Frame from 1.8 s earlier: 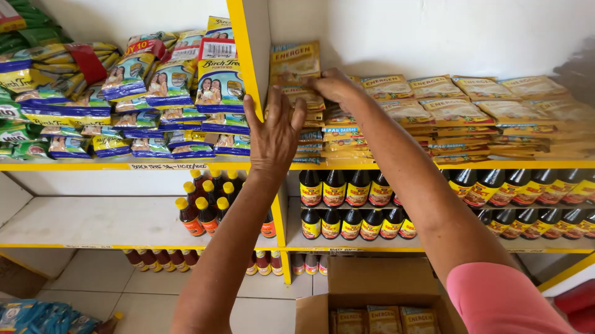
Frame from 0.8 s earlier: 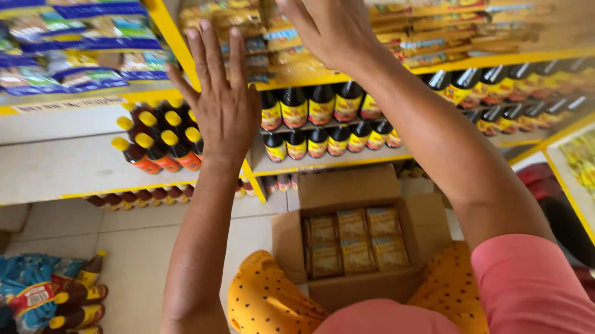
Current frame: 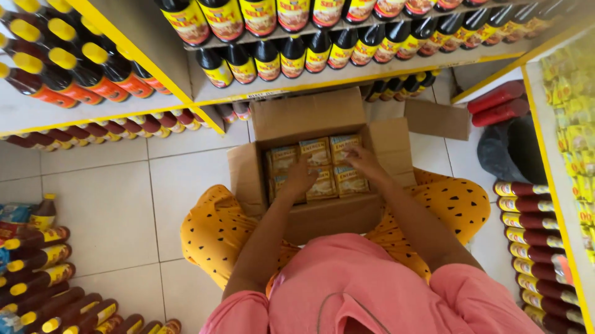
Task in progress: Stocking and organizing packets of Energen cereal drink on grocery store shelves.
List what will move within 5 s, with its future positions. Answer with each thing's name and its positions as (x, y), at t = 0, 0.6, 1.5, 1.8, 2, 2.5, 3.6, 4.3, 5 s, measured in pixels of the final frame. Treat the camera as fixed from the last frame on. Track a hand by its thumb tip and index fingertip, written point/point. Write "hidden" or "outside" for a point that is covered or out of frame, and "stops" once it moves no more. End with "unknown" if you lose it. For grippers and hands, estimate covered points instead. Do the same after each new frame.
bundle of yellow Energen sachets: (318, 167) (318, 167) (326, 159) (326, 156) (330, 153) (322, 161) (309, 170) (285, 177) (347, 165)
left hand: (316, 173)/(310, 155) (334, 190)/(324, 174) (310, 187)/(307, 183) (311, 178)/(307, 172) (312, 175)/(304, 165) (275, 145)/(289, 148) (270, 160)/(266, 143) (234, 181)/(235, 144) (311, 165)/(302, 145)
right hand: (347, 156)/(343, 150) (340, 174)/(345, 162) (334, 178)/(336, 176) (333, 174)/(339, 169) (331, 171)/(332, 160) (320, 187)/(317, 159) (332, 165)/(332, 148) (319, 171)/(301, 187) (362, 132)/(354, 124)

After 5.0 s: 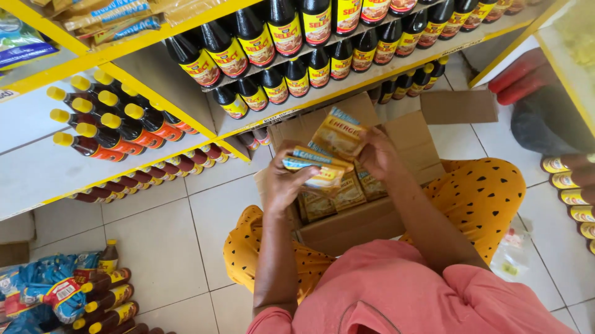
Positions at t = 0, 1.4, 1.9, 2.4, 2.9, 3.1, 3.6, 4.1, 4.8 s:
bundle of yellow Energen sachets: (325, 153) (349, 170) (365, 148) (340, 80) outside outside outside outside outside
left hand: (318, 170)/(306, 154) (287, 132)/(284, 134) (361, 189)/(337, 149) (335, 158)/(311, 130) (235, 81)/(218, 38) (122, 0)/outside outside outside outside
right hand: (363, 132)/(355, 126) (357, 161)/(355, 142) (377, 133)/(369, 122) (368, 51)/(349, 25) outside outside outside outside outside

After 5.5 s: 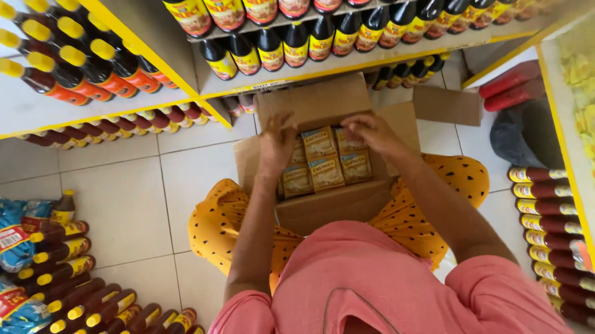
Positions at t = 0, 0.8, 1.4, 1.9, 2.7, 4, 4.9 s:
bundle of yellow Energen sachets: (323, 159) (313, 151) (314, 146) (310, 146) (305, 147) (320, 140) (348, 105)
left hand: (294, 125)/(289, 111) (311, 174)/(306, 161) (311, 159)/(310, 159) (298, 138)/(302, 141) (288, 142)/(293, 130) (316, 149)/(302, 133) (321, 164)/(313, 135)
right hand: (350, 125)/(342, 124) (329, 160)/(325, 160) (330, 157)/(328, 155) (324, 158)/(324, 143) (331, 137)/(338, 120) (332, 139)/(325, 136) (365, 109)/(359, 88)

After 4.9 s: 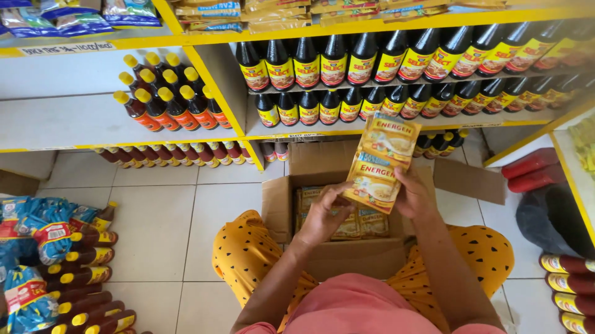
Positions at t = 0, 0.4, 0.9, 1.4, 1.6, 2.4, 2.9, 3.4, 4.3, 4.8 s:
bundle of yellow Energen sachets: (382, 163) (381, 72) outside outside outside hidden hidden hidden hidden hidden
bundle of yellow Energen sachets: (374, 219) (374, 219) (374, 219) (374, 219) (374, 219) (374, 219) (374, 219) (374, 219) (378, 186) (378, 180)
left hand: (353, 211)/(350, 182) (338, 154)/(336, 123) outside outside outside (292, 68)/(299, 29) (338, 195)/(338, 179) (353, 224)/(349, 214) (356, 216)/(350, 212) (351, 213)/(348, 209)
right hand: (397, 170)/(391, 153) (405, 97)/(401, 52) outside outside outside (319, 67)/(311, 16) (374, 198)/(370, 184) (364, 228)/(368, 221) (359, 229)/(359, 230) (368, 200)/(368, 194)

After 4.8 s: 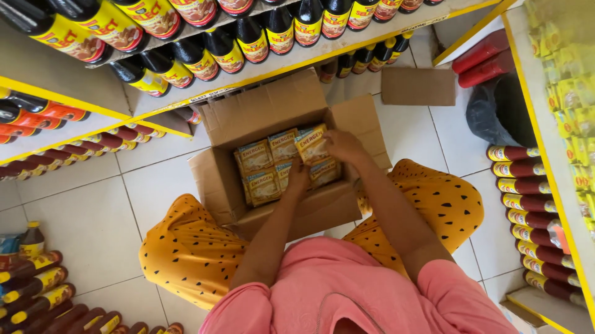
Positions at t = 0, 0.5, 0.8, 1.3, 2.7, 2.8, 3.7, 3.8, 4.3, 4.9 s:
bundle of yellow Energen sachets: (317, 155) (269, 161) (243, 174) (219, 183) (286, 170) (286, 170) (213, 221) (204, 224) (249, 194) (304, 189)
left hand: (310, 161)/(307, 156) (247, 154)/(251, 147) (221, 159)/(224, 146) (197, 162)/(202, 147) (275, 156)/(271, 135) (273, 159)/(270, 137) (179, 192)/(210, 162) (176, 192)/(198, 166) (191, 189)/(209, 162) (292, 183)/(289, 163)
right hand: (323, 148)/(323, 138) (315, 122)/(319, 134) (323, 153)/(318, 139) (313, 170)/(305, 160) (298, 150)/(292, 134) (296, 155)/(292, 137) (305, 150)/(301, 149) (298, 161)/(294, 160) (317, 146)/(309, 133) (313, 151)/(302, 139)

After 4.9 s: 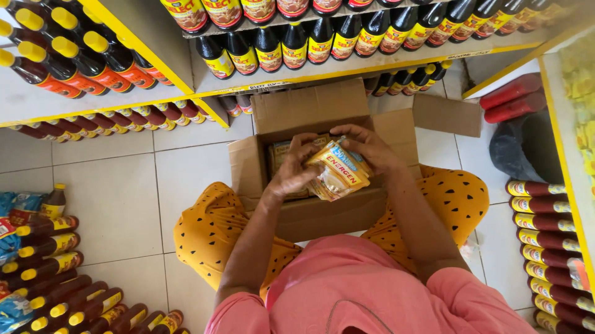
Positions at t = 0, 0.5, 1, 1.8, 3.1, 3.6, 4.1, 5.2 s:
bundle of yellow Energen sachets: (337, 169) (327, 146) (322, 143) (389, 47) outside outside hidden hidden
left hand: (320, 169)/(320, 150) (316, 146)/(306, 137) (312, 139)/(301, 127) (332, 143)/(333, 110) outside outside outside (317, 186)/(311, 178)
right hand: (344, 143)/(335, 133) (366, 127)/(335, 126) (332, 154)/(333, 131) (428, 51)/(420, 15) outside unknown

